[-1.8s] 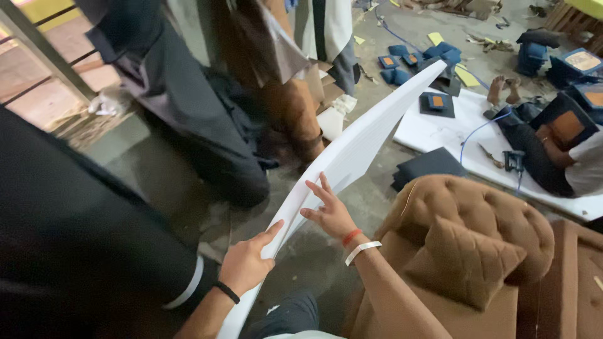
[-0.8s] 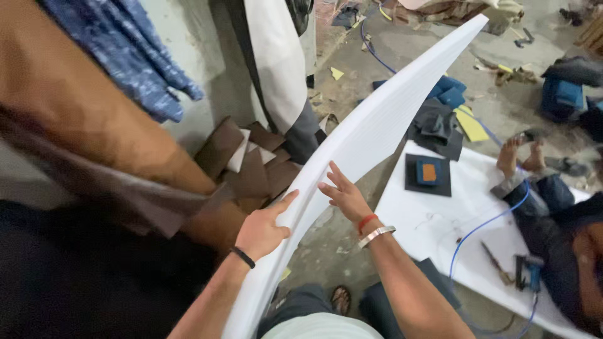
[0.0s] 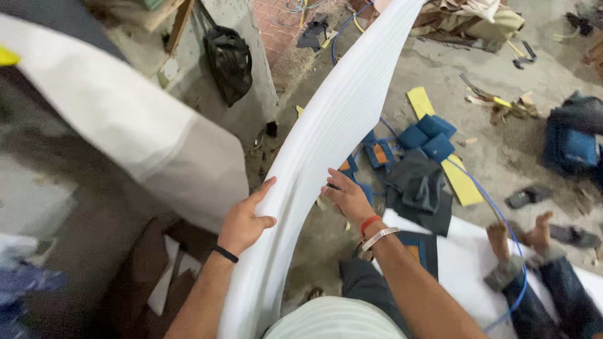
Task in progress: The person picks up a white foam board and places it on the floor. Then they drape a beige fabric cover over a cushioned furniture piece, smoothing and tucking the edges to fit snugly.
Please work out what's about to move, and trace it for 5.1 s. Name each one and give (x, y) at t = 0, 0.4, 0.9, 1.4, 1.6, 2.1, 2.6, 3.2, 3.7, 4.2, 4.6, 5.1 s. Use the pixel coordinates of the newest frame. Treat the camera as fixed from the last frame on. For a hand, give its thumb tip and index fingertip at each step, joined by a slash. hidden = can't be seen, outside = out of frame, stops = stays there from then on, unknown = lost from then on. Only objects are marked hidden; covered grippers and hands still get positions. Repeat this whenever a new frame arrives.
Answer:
white foam board: (313, 160) (338, 57) outside outside outside outside outside outside outside outside outside outside
left hand: (273, 224)/(272, 179) (312, 108)/(307, 74) (304, 29)/(298, 2) outside outside outside outside outside outside outside outside outside
right hand: (325, 189)/(330, 171) (348, 89)/(348, 81) (340, 23)/(342, 22) outside outside outside outside outside outside outside outside outside/(103, 6)

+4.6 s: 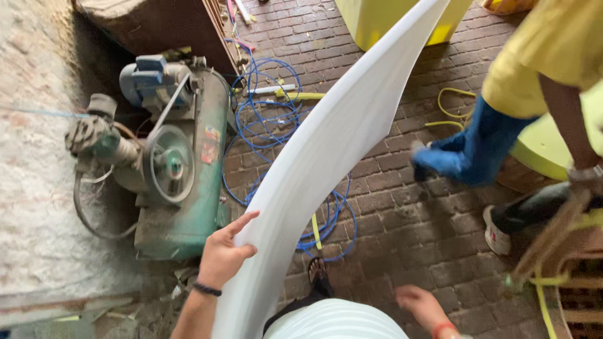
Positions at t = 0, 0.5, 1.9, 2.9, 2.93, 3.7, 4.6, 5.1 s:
white foam board: (311, 169) (327, 73) outside outside outside outside outside outside
left hand: (252, 249)/(255, 213) (294, 110)/(294, 83) outside outside outside outside outside outside
right hand: (401, 293)/(398, 287) (402, 225)/(403, 217) outside outside outside outside outside outside

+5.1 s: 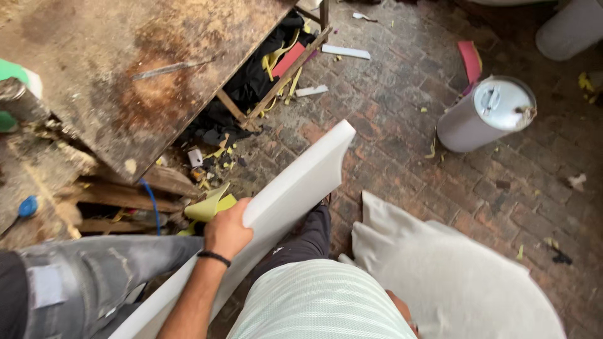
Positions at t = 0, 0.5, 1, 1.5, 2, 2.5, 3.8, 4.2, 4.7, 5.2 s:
white foam board: (240, 245) (246, 180) (272, 217) (320, 252) (324, 282) (307, 274) hidden outside outside (283, 284)
beige fabric furniture cover: (452, 287) (452, 287) (452, 287) (452, 287) (452, 287) (452, 287) (452, 287) outside outside outside
left hand: (244, 225)/(251, 201) (266, 144)/(269, 124) (334, 177)/(306, 172) (401, 143)/(392, 156) (397, 157)/(393, 178) (391, 155)/(385, 171) outside (438, 321)/outside (377, 252)/(386, 282) (368, 243)/(369, 263)
right hand: (372, 292)/(376, 292) (345, 90)/(341, 54) (351, 109)/(332, 113) (397, 140)/(377, 156) (376, 182)/(348, 194) (352, 205)/(323, 230) unknown

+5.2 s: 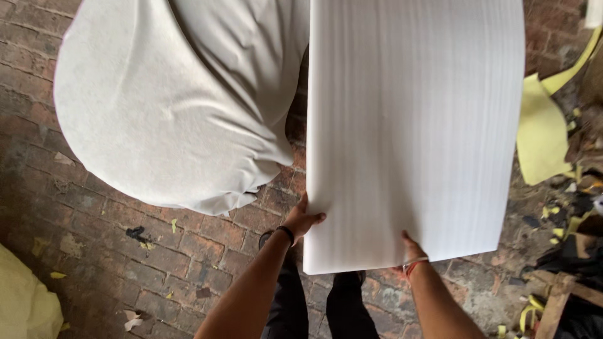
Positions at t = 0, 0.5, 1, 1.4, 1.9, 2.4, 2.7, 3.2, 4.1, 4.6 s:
white foam board: (413, 118) (410, 165) (410, 178) (394, 121) stops
beige fabric furniture cover: (179, 85) (179, 85) (179, 85) (179, 85) (179, 85) (179, 85) (136, 121) (139, 117) (172, 96) (264, 86)
left hand: (325, 217)/(312, 189) (302, 225)/(287, 199) (292, 242)/(284, 220) (277, 273)/(276, 260) (263, 271)/(262, 261) (182, 217)/(193, 218) (137, 195)/(155, 204) (121, 216)/(147, 204) (155, 205)/(184, 204) (304, 187)/(308, 181)
right hand: (403, 229)/(398, 239) (399, 256)/(393, 260) (382, 280)/(380, 290) (351, 276)/(355, 270) (348, 253)/(350, 249) (255, 185)/(262, 191) (246, 162)/(263, 174) (268, 132)/(273, 139) (302, 95)/(302, 103) (342, 123)/(355, 98)

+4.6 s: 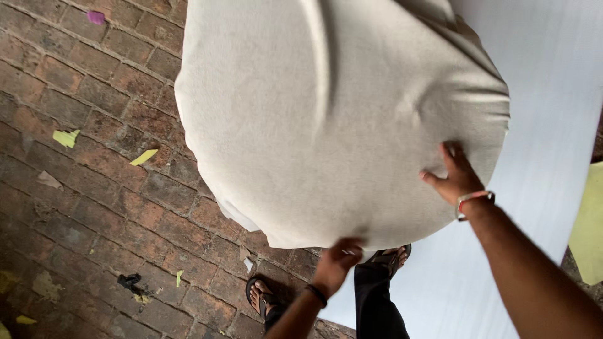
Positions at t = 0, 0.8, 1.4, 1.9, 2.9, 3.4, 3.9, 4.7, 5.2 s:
beige fabric furniture cover: (334, 104) (343, 79) (336, 85) (338, 91) (334, 99) (343, 134) (342, 135) (359, 153) (358, 153)
left hand: (366, 252)/(368, 241) (412, 223)/(382, 157) (386, 265)/(383, 190) (391, 287)/(379, 234) (390, 322)/(376, 305) (385, 299)/(373, 285) (381, 296)/(369, 281) (405, 250)/(404, 241) (422, 254)/(413, 253)
right hand: (425, 166)/(447, 135) (452, 55)/(475, 46) (432, 135)/(460, 96) (420, 213)/(422, 168) (422, 216)/(423, 192) (404, 242)/(417, 212) (397, 224)/(402, 227) (430, 250)/(437, 262) (449, 208)/(444, 206)

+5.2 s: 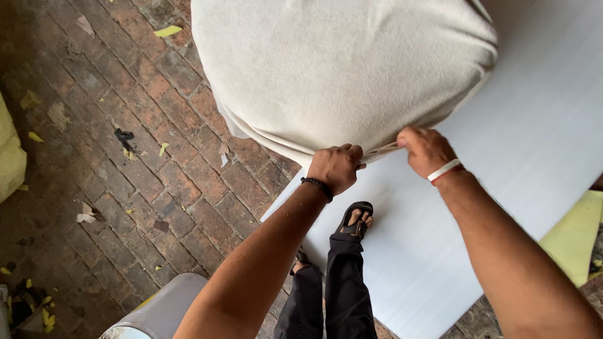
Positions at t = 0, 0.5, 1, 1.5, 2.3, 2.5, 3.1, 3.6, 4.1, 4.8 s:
beige fabric furniture cover: (344, 61) (338, 38) (336, 28) (335, 20) (320, 42) (314, 52) (318, 60) (329, 50) (344, 6) outside
left hand: (360, 162)/(355, 162) (367, 163)/(358, 161) (339, 192)/(347, 195) (332, 210)/(333, 200) (244, 120)/(229, 111) (240, 120)/(238, 124) (228, 117)/(234, 119) (189, 116)/(180, 114) (411, 74)/(370, 41) (436, 62)/(393, 39)
right hand: (405, 144)/(401, 140) (394, 150)/(392, 144) (375, 182)/(383, 179) (360, 183)/(360, 174) (253, 119)/(275, 121) (264, 118)/(278, 126) (249, 133)/(263, 141) (246, 163)/(252, 171) (481, 154)/(474, 163) (493, 94)/(485, 100)

